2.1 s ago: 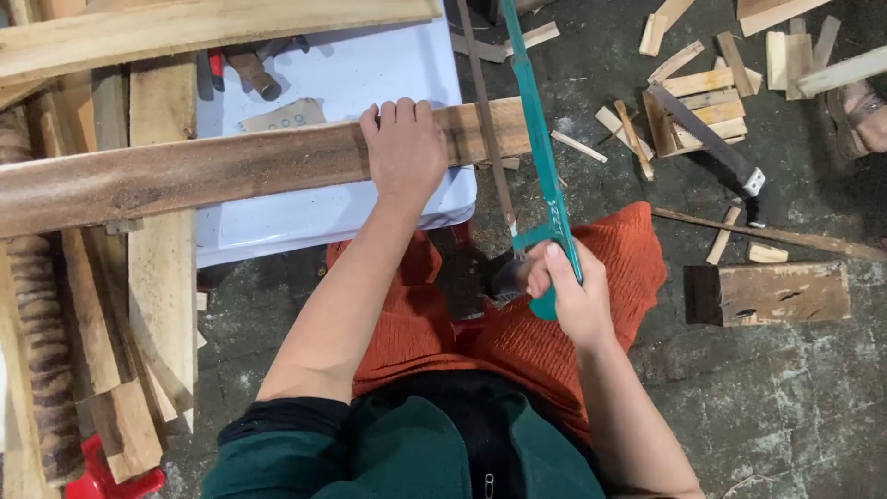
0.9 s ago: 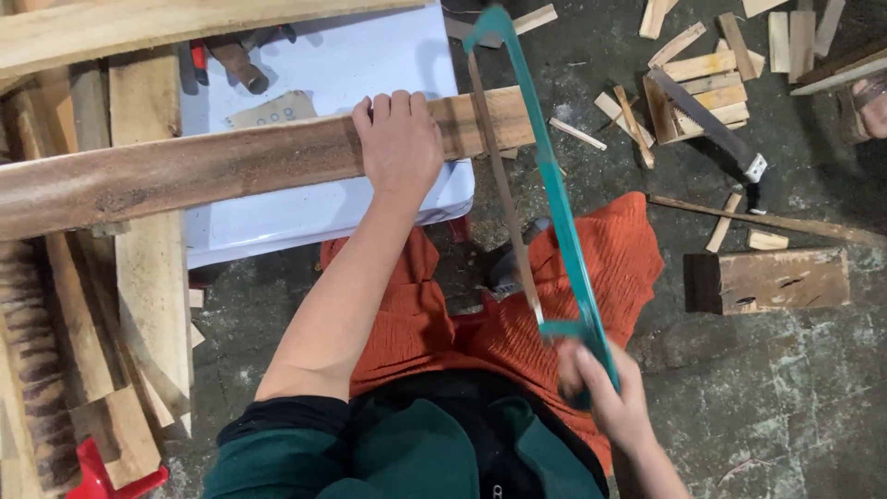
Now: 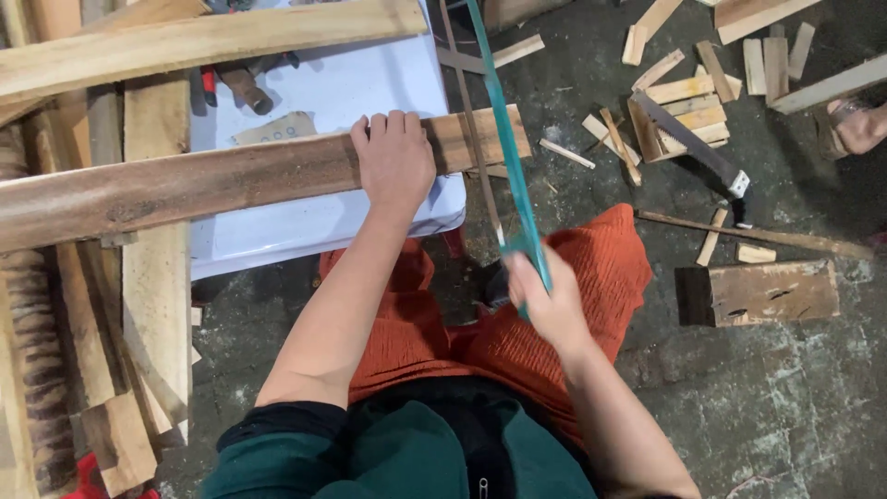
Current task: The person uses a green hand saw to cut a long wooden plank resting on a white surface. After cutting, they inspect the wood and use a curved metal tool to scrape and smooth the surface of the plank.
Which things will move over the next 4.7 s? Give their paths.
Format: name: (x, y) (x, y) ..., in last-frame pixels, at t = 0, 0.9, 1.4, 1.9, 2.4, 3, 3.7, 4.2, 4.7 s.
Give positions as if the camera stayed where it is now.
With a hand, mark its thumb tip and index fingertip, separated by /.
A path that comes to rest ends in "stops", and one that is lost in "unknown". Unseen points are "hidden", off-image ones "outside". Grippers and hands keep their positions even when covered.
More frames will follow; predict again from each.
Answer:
green hacksaw: (509, 152) (516, 122) (537, 210) (529, 173) (524, 172) (545, 219) (520, 149) (538, 221) (499, 137)
right hand: (518, 252)/(513, 276) (522, 203)/(507, 219) (567, 347)/(553, 365) (543, 281)/(528, 304) (536, 274)/(524, 275) (572, 377)/(558, 375) (520, 234)/(506, 246) (557, 368)/(542, 370) (503, 242)/(503, 247)

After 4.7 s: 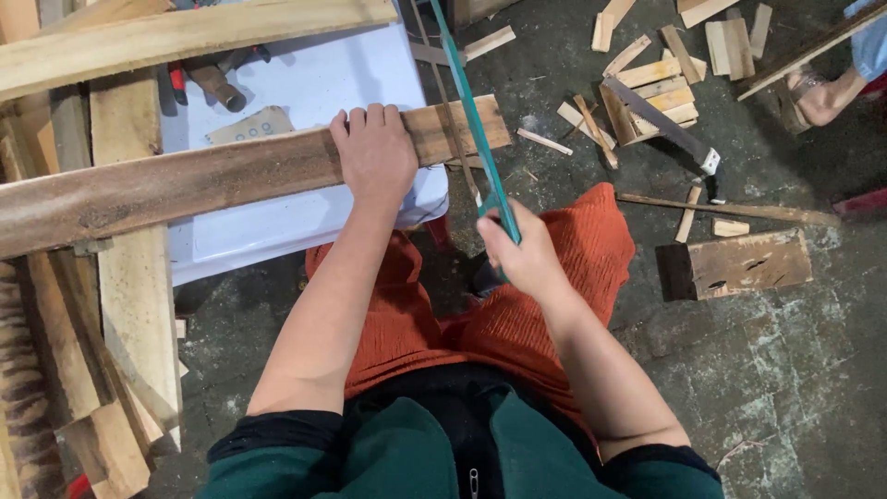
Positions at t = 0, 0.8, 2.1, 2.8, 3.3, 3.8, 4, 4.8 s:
green hacksaw: (473, 118) (487, 125) (439, 119) (381, 125) (390, 114) stops
pale wide plank with dark knots: hidden (784, 143) (784, 143) (784, 143) (738, 174) (641, 200) (568, 207) (176, 193)
left hand: (399, 124)/(391, 120) (397, 127)/(389, 118) (358, 93)/(375, 85) (398, 150)/(369, 122) (358, 203)/(352, 182) (247, 326)/(246, 314) (140, 392)/(149, 369) outside
right hand: (482, 223)/(482, 229) (495, 230)/(490, 230) (438, 247)/(455, 230) (531, 225)/(543, 193) (784, 167)/(763, 156) (656, 183)/(667, 166) (586, 178)/(594, 153) (455, 181)/(425, 129)

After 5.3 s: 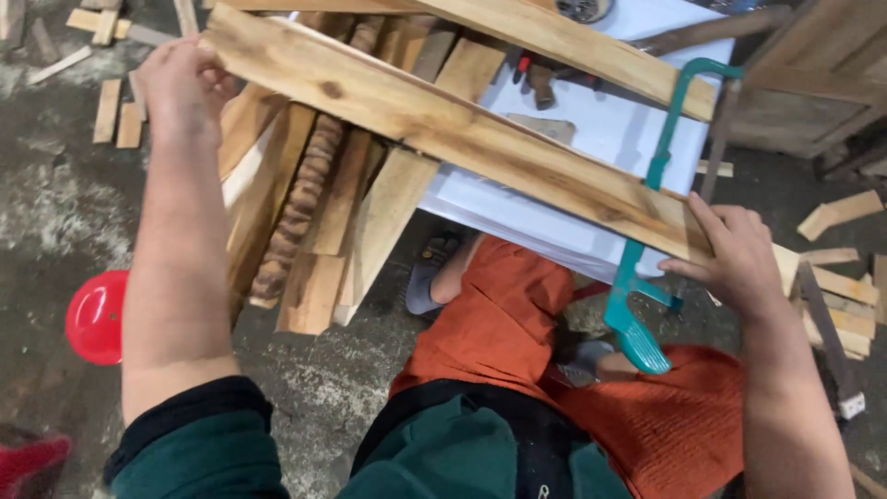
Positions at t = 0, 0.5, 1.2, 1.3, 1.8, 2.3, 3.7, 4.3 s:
golden plank with angled end: (270, 187) (270, 187) (270, 187) (277, 168) (227, 159) (210, 136) (506, 102) (787, 324)
left hand: (202, 54)/(200, 36) (200, 67)/(202, 41) (272, 114)/(259, 144) (289, 152)/(275, 149) (255, 133)/(241, 88) (205, 137)/(213, 162) (331, 158)/(283, 154) (573, 245)/(558, 228)
right hand: (662, 270)/(691, 198) (649, 271)/(684, 201) (663, 255)/(709, 188) (669, 246)/(720, 189) (737, 263)/(766, 237) (789, 305)/(796, 287) (738, 331)/(748, 318) (694, 332)/(699, 320)

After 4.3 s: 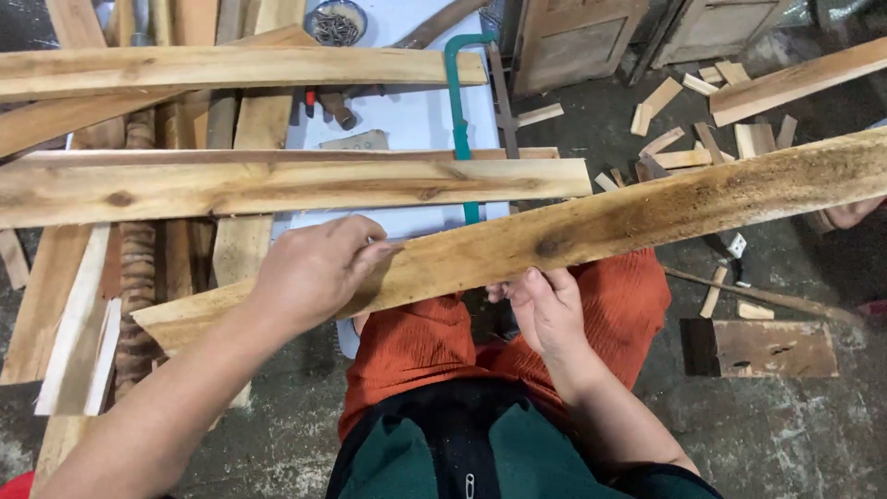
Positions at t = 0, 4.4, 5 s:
smooth orange-tan plank: (55, 270) (324, 135) (351, 182)
left hand: (386, 246)/(376, 236) outside outside
right hand: (530, 271)/(526, 260) (723, 187)/(667, 136) (643, 176)/(622, 162)

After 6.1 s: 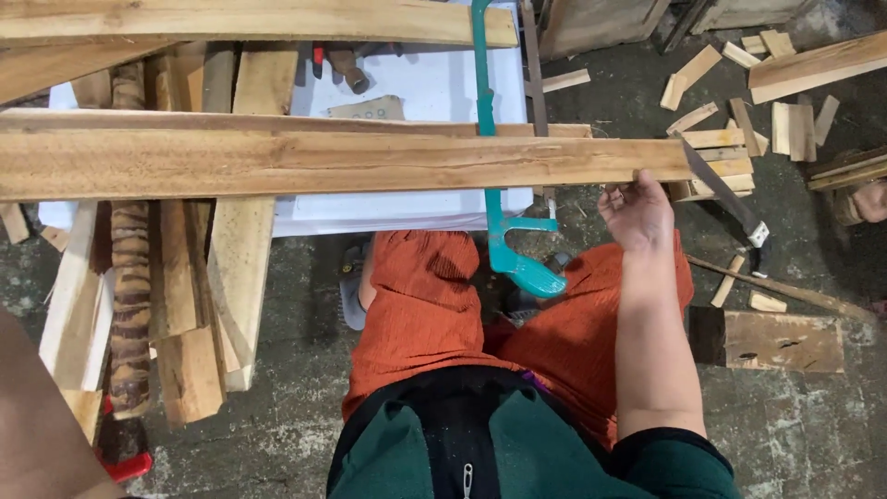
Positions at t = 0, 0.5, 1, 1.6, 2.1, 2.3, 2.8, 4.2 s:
smooth orange-tan plank: (305, 162) (342, 168) (380, 132) (408, 107) (406, 123) (387, 124) (382, 144) (332, 153)
right hand: (647, 170)/(638, 175) (649, 177)/(644, 169) (657, 179)/(637, 171) (677, 189)/(661, 185) (669, 195)/(639, 189) (671, 202)/(641, 199) (650, 212)/(627, 211) (738, 155)/(694, 160)

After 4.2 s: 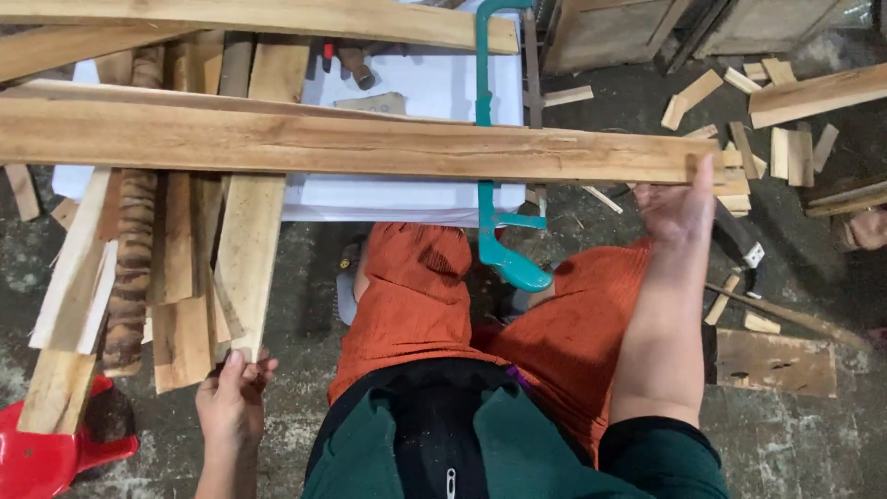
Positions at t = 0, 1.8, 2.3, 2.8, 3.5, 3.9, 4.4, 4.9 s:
pale wide plank with dark knots: hidden (306, 147) (306, 147) (306, 147) (306, 147) (345, 140) (307, 90) (14, 204)
yellowish plank: (58, 391) hidden (100, 377) (89, 383) (78, 382) (69, 380) hidden hidden
left hand: (230, 351)/(236, 358) (126, 342)/(41, 322) (117, 327)/(54, 312) (89, 332)/(41, 328) (289, 209)/(261, 138) (356, 176)/(362, 112) (265, 110)/(273, 79) (122, 94)/(28, 65)

